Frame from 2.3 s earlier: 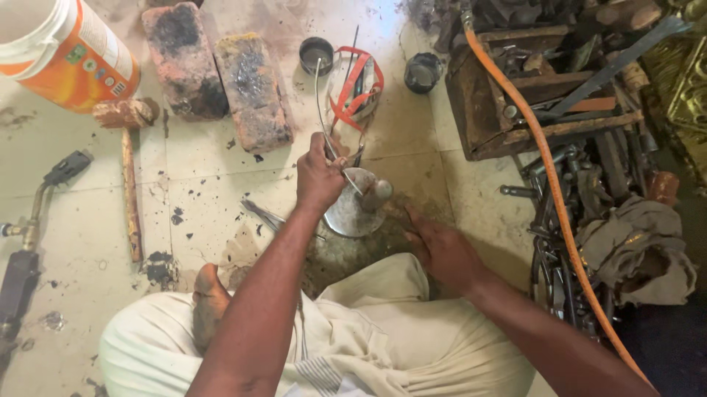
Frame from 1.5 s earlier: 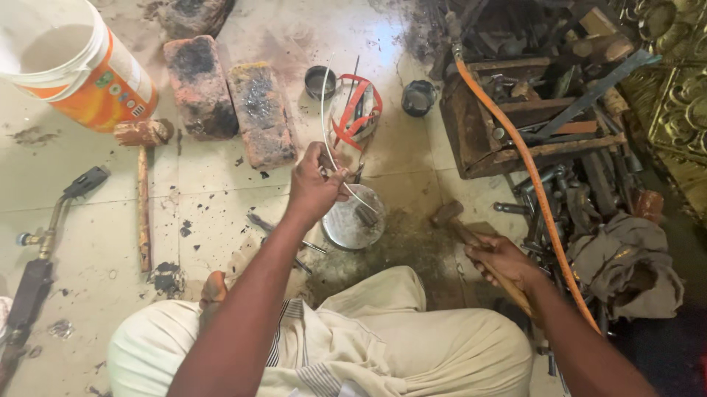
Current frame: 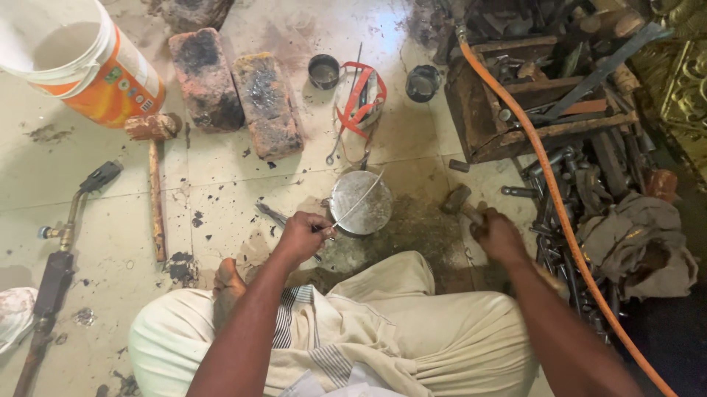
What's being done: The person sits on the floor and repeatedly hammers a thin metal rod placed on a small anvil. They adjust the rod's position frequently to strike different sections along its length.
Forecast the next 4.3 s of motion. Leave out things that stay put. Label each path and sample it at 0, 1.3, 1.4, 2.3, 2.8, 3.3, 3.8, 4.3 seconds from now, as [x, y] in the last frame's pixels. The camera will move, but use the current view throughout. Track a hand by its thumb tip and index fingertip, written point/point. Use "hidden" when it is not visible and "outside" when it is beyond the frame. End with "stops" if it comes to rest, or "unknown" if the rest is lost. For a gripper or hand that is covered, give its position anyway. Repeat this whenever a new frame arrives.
thin metal rod: [356, 204] [354, 213] [354, 213] [341, 229] [342, 227] [349, 223] [357, 195] [370, 220]
small metal hammer with wooden handle: [484, 225] [387, 225] [386, 218] [397, 214] [409, 208] [394, 220] [402, 206] [387, 212]
left hand: [332, 230]/[333, 231] [335, 231]/[333, 227] [335, 233]/[332, 229] [314, 252]/[311, 249] [311, 256]/[310, 254] [325, 245]/[321, 245] [346, 227]/[339, 232] [327, 188]/[322, 190]
right hand: [470, 224]/[481, 214] [386, 238]/[380, 208] [385, 237]/[380, 207] [395, 227]/[395, 202] [407, 225]/[405, 200] [390, 237]/[386, 209] [401, 219]/[400, 193] [387, 223]/[386, 198]

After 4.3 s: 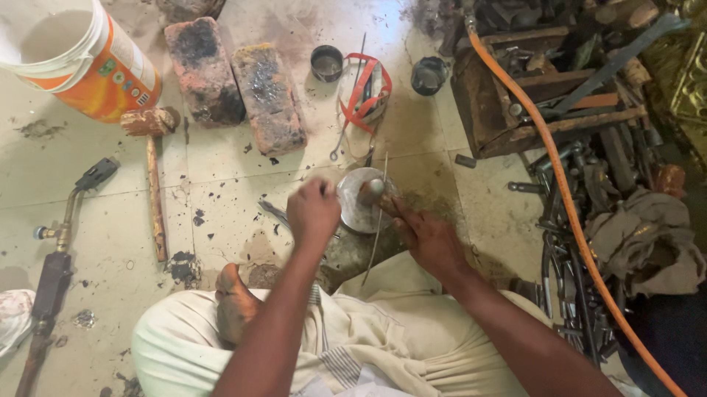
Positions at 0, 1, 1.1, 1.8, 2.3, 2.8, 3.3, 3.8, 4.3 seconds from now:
thin metal rod: [380, 221] [347, 191] [347, 192] [336, 191] [320, 191] [311, 196] [305, 198] [299, 200] [335, 197]
small metal hammer with wooden handle: [398, 213] [384, 204] [382, 194] [389, 214] [397, 216] [402, 208] [401, 215] [417, 217] [443, 206]
left hand: [335, 187]/[329, 189] [332, 164]/[325, 160] [331, 165]/[323, 160] [319, 174]/[308, 175] [298, 177]/[289, 181] [282, 181]/[272, 187] [273, 183]/[263, 190] [268, 186]/[256, 192] [303, 180]/[295, 179]
right hand: [397, 224]/[396, 198] [383, 214]/[381, 187] [383, 211]/[380, 183] [389, 230]/[382, 203] [396, 228]/[392, 199] [402, 219]/[402, 193] [399, 231]/[396, 203] [419, 229]/[416, 204] [447, 216]/[448, 188]

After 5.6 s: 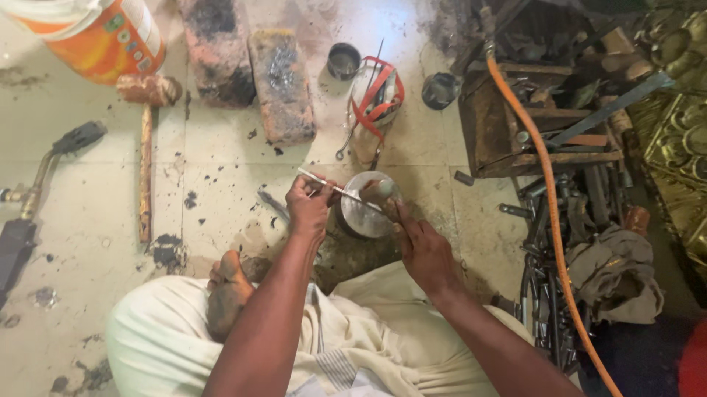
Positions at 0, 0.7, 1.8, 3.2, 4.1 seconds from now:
thin metal rod: [348, 195] [377, 201] [372, 221] [363, 222] [369, 219]
small metal hammer with wooden handle: [399, 217] [422, 224] [417, 232] [447, 218] [445, 214]
left hand: [332, 183]/[322, 178] [356, 171]/[334, 151] [344, 255]/[340, 253] [326, 250]/[330, 247] [329, 249]/[333, 252]
right hand: [397, 230]/[396, 200] [420, 236]/[423, 212] [411, 248]/[413, 219] [442, 227]/[449, 201] [442, 228]/[446, 201]

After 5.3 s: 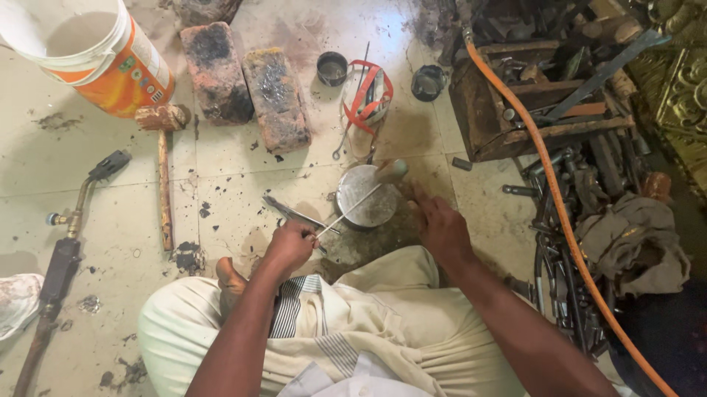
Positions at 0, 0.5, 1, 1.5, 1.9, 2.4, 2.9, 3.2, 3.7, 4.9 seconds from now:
thin metal rod: [347, 212] [345, 215] [364, 194] [370, 205] [359, 191] [355, 192] [355, 194] [344, 187] [329, 182] [337, 185]
small metal hammer with wooden handle: [415, 196] [421, 191] [421, 194] [416, 193] [411, 187] [403, 191] [383, 193] [371, 203] [391, 206] [423, 213]
left hand: [312, 237]/[315, 243] [304, 244]/[307, 251] [342, 231]/[347, 238] [369, 179]/[351, 152] [356, 177]/[357, 164] [342, 173]/[339, 161] [340, 171]/[335, 166] [334, 170]/[329, 166] [312, 163]/[307, 160] [318, 168]/[313, 162]
right hand: [413, 205]/[415, 180] [417, 202]/[418, 180] [418, 202]/[420, 179] [414, 201]/[416, 178] [411, 196]/[412, 174] [401, 202]/[404, 177] [382, 205]/[381, 179] [371, 213]/[367, 187] [395, 221]/[392, 194] [423, 224]/[422, 199]

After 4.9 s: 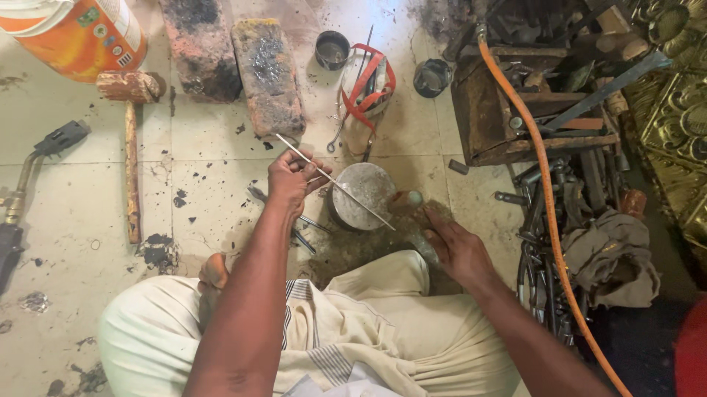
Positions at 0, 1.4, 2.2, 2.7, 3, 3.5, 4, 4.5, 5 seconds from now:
thin metal rod: [335, 183] [324, 174] [322, 176] [320, 176] [320, 175] [331, 180] [337, 185] [333, 183] [322, 176]
small metal hammer with wooden handle: [429, 223] [411, 225] [405, 220] [426, 226] [436, 223] [431, 221] [397, 213] [392, 214] [414, 228]
left hand: [314, 162]/[309, 155] [307, 157]/[300, 150] [306, 160]/[299, 154] [300, 159]/[294, 152] [300, 159]/[295, 151] [316, 164]/[312, 160] [319, 162]/[315, 163] [318, 163]/[313, 163] [307, 159]/[301, 160]
right hand: [428, 235]/[429, 208] [410, 242]/[406, 213] [408, 234]/[403, 205] [425, 245]/[420, 216] [436, 235]/[434, 206] [430, 232]/[429, 207] [402, 229]/[394, 200] [393, 227]/[389, 199] [413, 241]/[412, 214]

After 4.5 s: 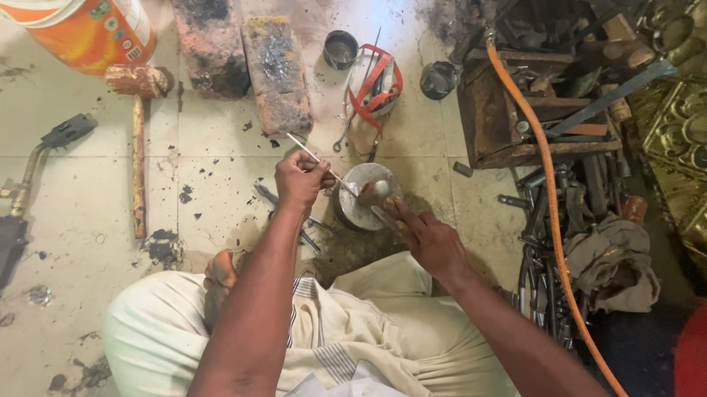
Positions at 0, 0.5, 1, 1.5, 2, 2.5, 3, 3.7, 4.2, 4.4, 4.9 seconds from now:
thin metal rod: [340, 182] [330, 174] [324, 173] [343, 184] [342, 184] [339, 181] [338, 182] [346, 191] [329, 181] [327, 183] [316, 185]
small metal hammer with wooden handle: [400, 214] [422, 228] [434, 231] [467, 223] [408, 213] [401, 216] [390, 208] [461, 226] [410, 229] [415, 217] [424, 217]
left hand: [326, 161]/[321, 161] [315, 156]/[310, 157] [303, 152]/[296, 153] [322, 165]/[318, 161] [323, 165]/[318, 161] [324, 165]/[319, 160] [326, 168]/[321, 162] [327, 172]/[319, 158] [321, 168]/[307, 161] [308, 167]/[293, 162] [300, 175]/[284, 171]
right hand: [401, 227]/[398, 199] [420, 242]/[420, 214] [434, 241]/[433, 214] [467, 233]/[469, 208] [409, 226]/[407, 198] [400, 231]/[396, 202] [387, 220]/[384, 192] [455, 232]/[455, 210] [408, 242]/[402, 213] [415, 230]/[414, 202] [427, 232]/[426, 208]

